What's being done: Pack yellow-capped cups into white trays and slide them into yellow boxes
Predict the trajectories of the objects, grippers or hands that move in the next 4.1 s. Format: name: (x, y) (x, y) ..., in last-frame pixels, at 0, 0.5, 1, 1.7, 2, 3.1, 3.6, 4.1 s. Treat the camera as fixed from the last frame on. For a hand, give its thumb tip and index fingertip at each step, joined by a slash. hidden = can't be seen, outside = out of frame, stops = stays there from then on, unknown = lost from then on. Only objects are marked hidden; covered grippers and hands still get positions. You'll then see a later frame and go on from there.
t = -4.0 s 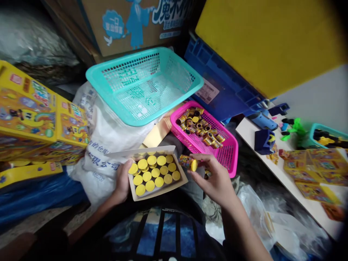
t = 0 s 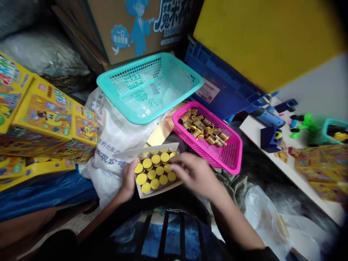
yellow-capped cup: hidden hidden hidden hidden hidden (242, 175) (250, 185) (168, 173)
right hand: (172, 163)/(170, 159) (197, 134)/(194, 130) (170, 183)/(160, 172) (202, 125)/(196, 121) (196, 127)/(191, 123) (246, 172)/(237, 173) (257, 181)/(244, 183) (166, 177)/(161, 168)

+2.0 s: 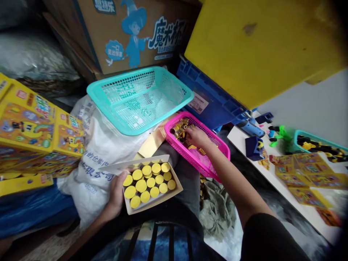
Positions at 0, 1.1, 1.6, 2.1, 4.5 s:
yellow-capped cup: hidden (231, 186) (238, 196) (159, 186) hidden
right hand: (187, 137)/(183, 133) (234, 184)/(226, 184) (244, 192)/(233, 194) (157, 191)/(152, 181) (169, 177)/(169, 171)

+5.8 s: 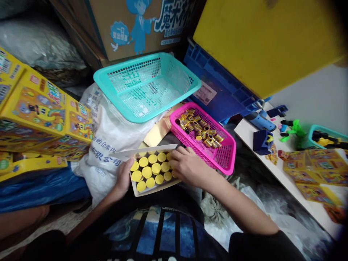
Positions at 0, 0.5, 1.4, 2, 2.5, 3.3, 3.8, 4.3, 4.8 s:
yellow-capped cup: hidden hidden hidden hidden hidden hidden (200, 153) (170, 170) hidden
right hand: (172, 172)/(171, 170) (197, 135)/(199, 132) (137, 200)/(140, 190) (185, 139)/(187, 138) (181, 179)/(174, 170) (189, 128)/(190, 125) (199, 156)/(201, 147) (165, 182)/(166, 171) (183, 125)/(182, 123)

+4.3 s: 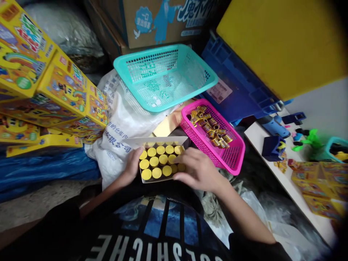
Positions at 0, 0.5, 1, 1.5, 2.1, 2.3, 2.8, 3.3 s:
yellow-capped cup: hidden hidden (212, 133) (177, 168) hidden hidden hidden hidden
yellow-capped cup: hidden hidden hidden hidden hidden hidden (204, 128) (195, 168)
right hand: (175, 171)/(176, 161) (193, 121)/(192, 119) (208, 140)/(206, 131) (178, 176)/(175, 169) (152, 180)/(155, 171) (155, 179)/(159, 169) (202, 132)/(203, 129) (197, 172)/(195, 164)

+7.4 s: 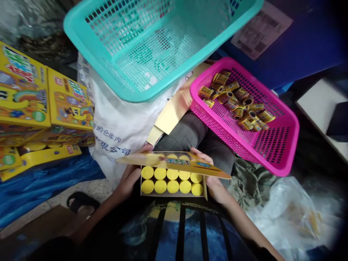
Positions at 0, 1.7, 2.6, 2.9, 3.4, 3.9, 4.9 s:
yellow printed box with white interior: (172, 178) (176, 167) (178, 185) (180, 184) (181, 181) (184, 181) (185, 180)
left hand: (143, 166)/(147, 150) (152, 180)/(152, 156) (150, 169)/(154, 167) (148, 183)/(153, 182) (161, 173)/(170, 168) (164, 165)/(172, 161) (165, 194)/(176, 183)
right hand: (207, 179)/(195, 156) (199, 181)/(190, 163) (214, 178)/(201, 175) (205, 189)/(204, 189) (203, 177)/(195, 171) (205, 171)/(197, 167) (202, 190)/(202, 179)

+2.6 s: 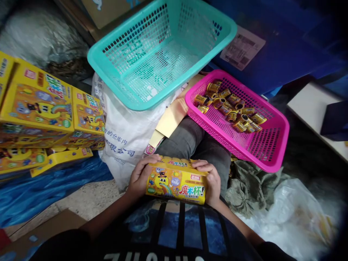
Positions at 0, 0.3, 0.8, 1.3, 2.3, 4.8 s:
yellow printed box with white interior: (176, 180) (177, 178) (179, 177) (181, 177) (182, 176) hidden
left hand: (151, 165)/(155, 165) (150, 177)/(154, 177) (161, 170)/(169, 165) (164, 163)/(170, 159) (165, 188)/(174, 178) unknown
right hand: (208, 173)/(197, 172) (199, 183)/(199, 184) (199, 174)/(191, 168) (201, 168)/(193, 165) (198, 185)/(197, 175) (245, 157)/(237, 141)

